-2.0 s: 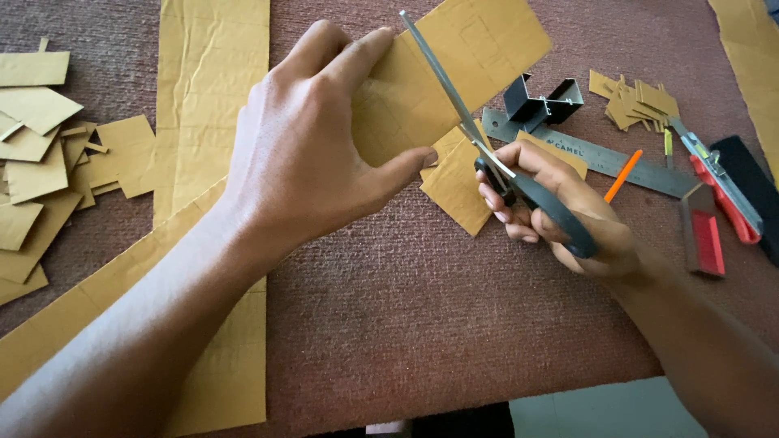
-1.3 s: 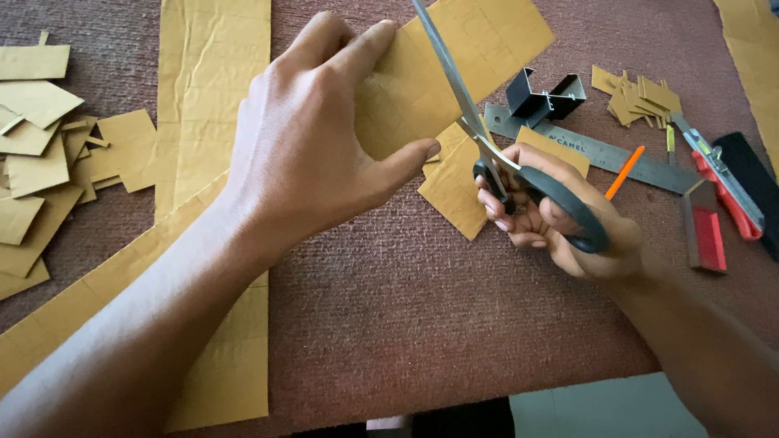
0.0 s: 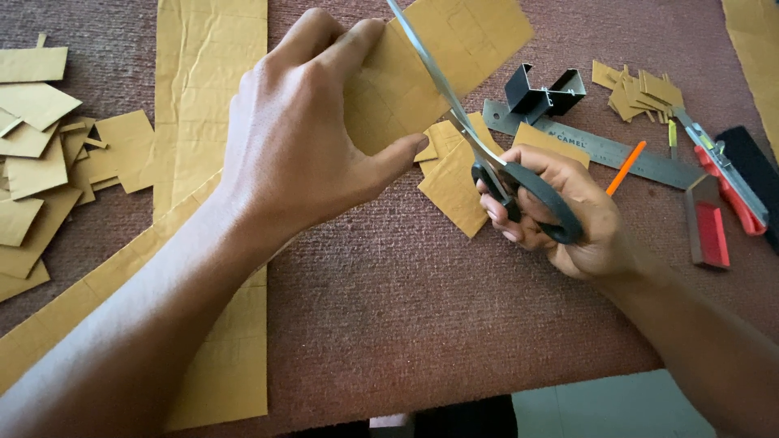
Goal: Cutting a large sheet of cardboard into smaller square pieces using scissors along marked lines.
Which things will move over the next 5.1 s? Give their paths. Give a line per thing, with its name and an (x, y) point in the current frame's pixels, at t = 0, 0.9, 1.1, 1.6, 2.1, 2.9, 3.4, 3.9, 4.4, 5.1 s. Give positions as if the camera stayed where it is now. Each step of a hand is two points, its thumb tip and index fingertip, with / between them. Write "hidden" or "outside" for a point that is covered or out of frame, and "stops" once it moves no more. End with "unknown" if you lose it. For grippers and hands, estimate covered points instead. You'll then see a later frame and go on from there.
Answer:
black-handled scissors: (487, 153) (494, 138) (498, 140) (476, 171) (472, 170) (489, 164) (491, 167) (486, 171) (488, 172) (481, 173)
marked cardboard strip: (363, 122) (362, 113) (354, 110) (353, 119) (346, 133) (370, 128) stops
left hand: (422, 144)/(381, 24) (418, 141)/(372, 18) (414, 136)/(366, 9) (408, 139)/(355, 0) (384, 165)/(331, 32) (440, 169)/(392, 23) (439, 157)/(389, 13) (439, 155)/(385, 24) stops
right hand: (520, 192)/(489, 192) (508, 177)/(494, 180) (503, 189)/(499, 178) (493, 197)/(482, 190) (492, 198)/(487, 184) (517, 216)/(494, 186) (517, 225)/(490, 188) (509, 231)/(490, 194) (527, 236)/(484, 198) (516, 229)/(475, 211)

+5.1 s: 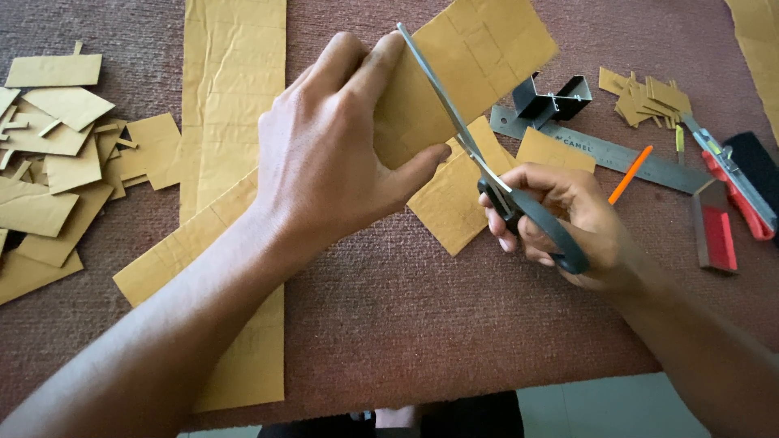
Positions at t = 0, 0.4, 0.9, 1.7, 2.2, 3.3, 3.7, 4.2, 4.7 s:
black-handled scissors: (487, 173) (482, 172) (481, 173) (496, 157) (482, 170) (562, 109) (588, 108) (497, 171) (495, 171)
marked cardboard strip: (386, 134) (381, 131) (378, 128) (380, 125) (387, 133) (388, 88) (392, 83) (402, 107) (400, 112)
left hand: (445, 158)/(398, 38) (442, 153)/(394, 42) (436, 146)/outside (441, 148)/(378, 1) (445, 158)/outside (418, 140)/(375, 22) (429, 137)/(383, 11) (445, 157)/(400, 27) (442, 160)/(398, 28)
right hand: (520, 225)/(482, 210) (506, 217)/(485, 211) (494, 214)/(489, 214) (513, 208)/(499, 190) (491, 210)/(497, 208) (568, 155)/(549, 144) (599, 175)/(546, 144) (516, 227)/(492, 197) (528, 227)/(495, 205)

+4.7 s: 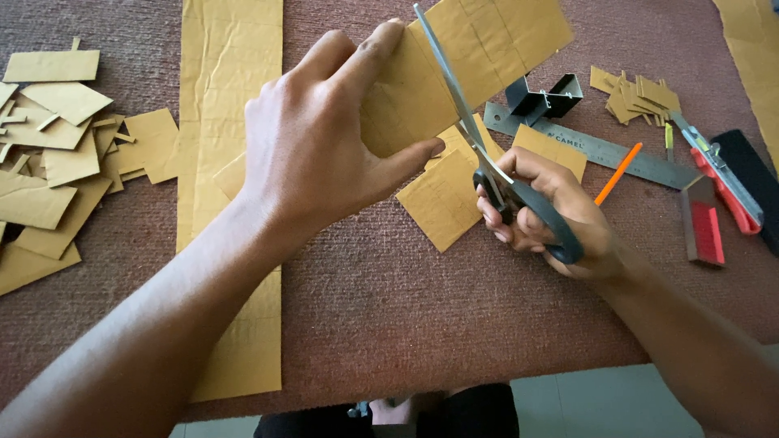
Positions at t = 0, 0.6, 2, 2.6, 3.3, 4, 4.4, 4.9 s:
black-handled scissors: (489, 164) (483, 162) (505, 138) (492, 150) (493, 151) (489, 149) (484, 148) (559, 98)
marked cardboard strip: (397, 107) (388, 101) (383, 72) (421, 77) (422, 78) (412, 73) (410, 70) (377, 82)
left hand: (438, 155)/(395, 24) (432, 148)/(390, 18) (406, 121)/outside (423, 138)/(380, 23) (426, 146)/(383, 34) (418, 135)/(382, 26) (418, 133)/(380, 22) (410, 136)/(367, 20)
right hand: (521, 217)/(490, 199) (504, 208)/(491, 206) (515, 184)/(513, 171) (522, 199)/(483, 189) (535, 206)/(484, 191) (518, 190)/(492, 192) (508, 194)/(492, 198) (550, 129)/(545, 139)

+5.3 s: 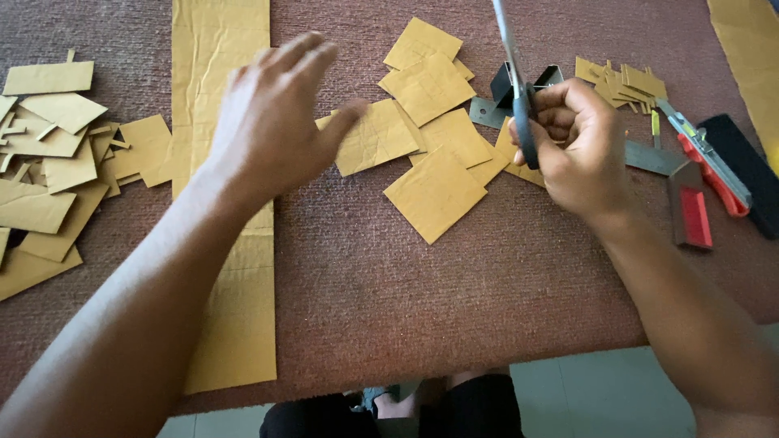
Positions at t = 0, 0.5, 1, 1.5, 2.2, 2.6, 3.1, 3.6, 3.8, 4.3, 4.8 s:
black-handled scissors: (520, 91) (514, 84) (632, 120) (663, 357) (557, 401) (550, 394) (545, 386) (568, 410) (575, 407) (591, 422) (668, 370)
long creased cardboard strip: (201, 140) (226, 184) (241, 187) (362, 234) (512, 435) outside (472, 359) outside outside outside (482, 377)
left hand: (360, 104)/(329, 34) (282, 111)/(184, 36) (289, 84)/(230, 22) (330, 182)/(340, 100) (460, 358)/(471, 278) (474, 371)/(459, 270) (476, 373)/(448, 260) (464, 384)/(445, 272) (466, 389)/(446, 274) (462, 390)/(445, 276) (468, 378)/(444, 251)
right hand: (510, 121)/(526, 116) (509, 120)/(535, 114) (604, 142)/(646, 138) outside/(618, 381) outside/(542, 411) outside/(555, 403) (546, 436)/(555, 385) outside/(580, 434) outside/(590, 424) outside/(598, 435) (705, 366)/(671, 310)

